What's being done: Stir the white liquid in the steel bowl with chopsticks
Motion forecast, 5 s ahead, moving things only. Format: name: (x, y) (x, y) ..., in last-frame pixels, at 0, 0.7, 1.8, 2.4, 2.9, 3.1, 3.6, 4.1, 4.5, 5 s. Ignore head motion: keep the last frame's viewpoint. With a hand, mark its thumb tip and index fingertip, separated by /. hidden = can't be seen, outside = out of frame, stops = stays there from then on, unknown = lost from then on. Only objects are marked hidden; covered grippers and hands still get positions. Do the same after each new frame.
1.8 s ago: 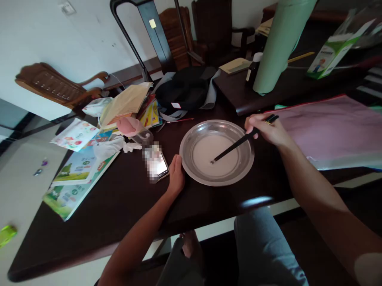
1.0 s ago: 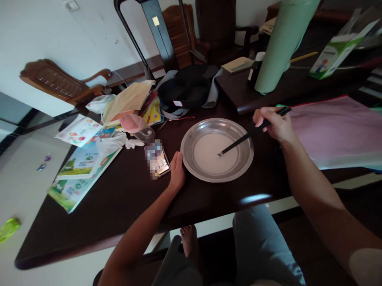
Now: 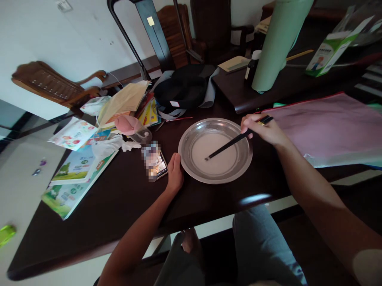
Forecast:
pair of black chopsticks: (240, 138) (252, 130) (247, 128) (239, 138) (240, 131) (247, 134) (240, 136) (241, 133) (240, 131) (246, 128)
right hand: (243, 122)/(242, 133) (256, 111)/(254, 126) (252, 112)/(250, 125) (244, 121)/(243, 133) (245, 118)/(244, 129) (250, 115)/(249, 130) (244, 120)/(243, 132) (247, 116)/(249, 123) (245, 125)/(252, 117) (258, 111)/(258, 115)

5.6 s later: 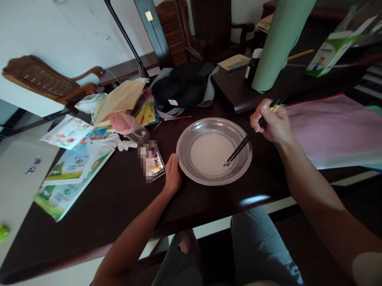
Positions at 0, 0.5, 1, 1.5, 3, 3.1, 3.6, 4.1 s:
pair of black chopsticks: (254, 130) (245, 134) (249, 128) (255, 128) (248, 127) (253, 129) (248, 133) (242, 132)
right hand: (263, 107)/(260, 119) (258, 111)/(252, 119) (268, 107)/(258, 117) (273, 104)/(263, 121) (258, 108)/(256, 118) (265, 104)/(262, 116) (256, 111)/(254, 121) (249, 118)/(247, 128)

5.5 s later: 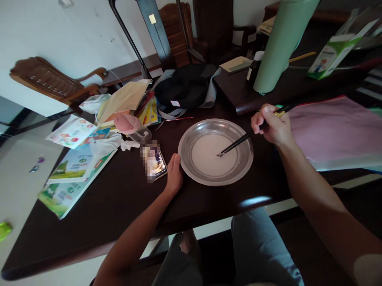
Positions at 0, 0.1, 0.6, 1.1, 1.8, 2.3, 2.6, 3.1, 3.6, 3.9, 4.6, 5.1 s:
pair of black chopsticks: (255, 130) (247, 136) (248, 130) (254, 130) (250, 129) (255, 131) (254, 128) (253, 132) (246, 136) (252, 133) (253, 128) (252, 134)
right hand: (262, 109)/(259, 125) (254, 117)/(251, 129) (253, 118)/(252, 128) (263, 108)/(261, 124) (256, 113)/(255, 127) (260, 111)/(259, 129) (259, 110)/(256, 127) (260, 112)/(257, 128) (252, 118)/(250, 132) (257, 114)/(255, 130) (256, 113)/(254, 127) (254, 115)/(253, 130)

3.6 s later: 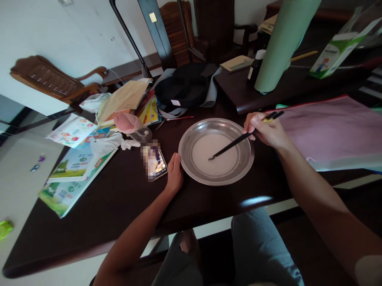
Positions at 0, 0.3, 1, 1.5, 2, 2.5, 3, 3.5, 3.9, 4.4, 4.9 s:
pair of black chopsticks: (247, 136) (253, 133) (254, 128) (253, 134) (245, 135) (248, 130) (255, 130) (250, 135) (252, 134) (243, 138) (245, 132)

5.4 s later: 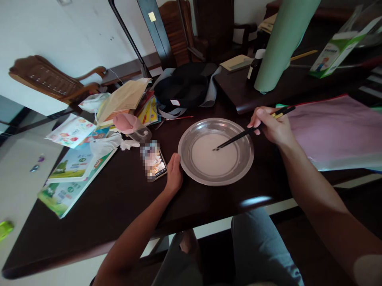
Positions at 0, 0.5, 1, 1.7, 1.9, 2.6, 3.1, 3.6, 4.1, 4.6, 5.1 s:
pair of black chopsticks: (254, 129) (253, 132) (245, 136) (255, 132) (244, 133) (251, 135) (245, 138) (243, 139) (243, 139) (242, 137) (246, 132)
right hand: (255, 112)/(254, 128) (255, 114)/(253, 130) (249, 120)/(247, 133) (256, 114)/(254, 130) (249, 120)/(246, 132) (252, 118)/(251, 133) (248, 122)/(247, 136) (246, 126)/(245, 138) (246, 126)/(246, 139) (245, 124)/(245, 135) (249, 119)/(248, 132)

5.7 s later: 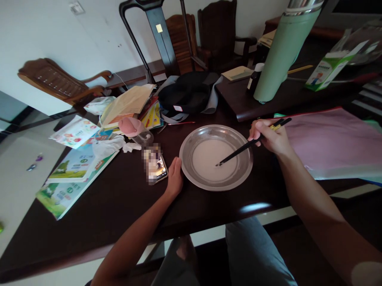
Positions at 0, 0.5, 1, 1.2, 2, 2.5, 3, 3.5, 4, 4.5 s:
pair of black chopsticks: (254, 141) (247, 145) (244, 143) (255, 141) (255, 140) (253, 143) (244, 146) (246, 142) (251, 140) (253, 140)
right hand: (255, 124)/(254, 139) (249, 130)/(248, 143) (247, 130)/(245, 141) (256, 124)/(255, 138) (256, 123)/(255, 138) (255, 127)/(253, 141) (247, 132)/(246, 144) (248, 130)/(246, 141) (252, 126)/(251, 139) (254, 125)/(252, 139)

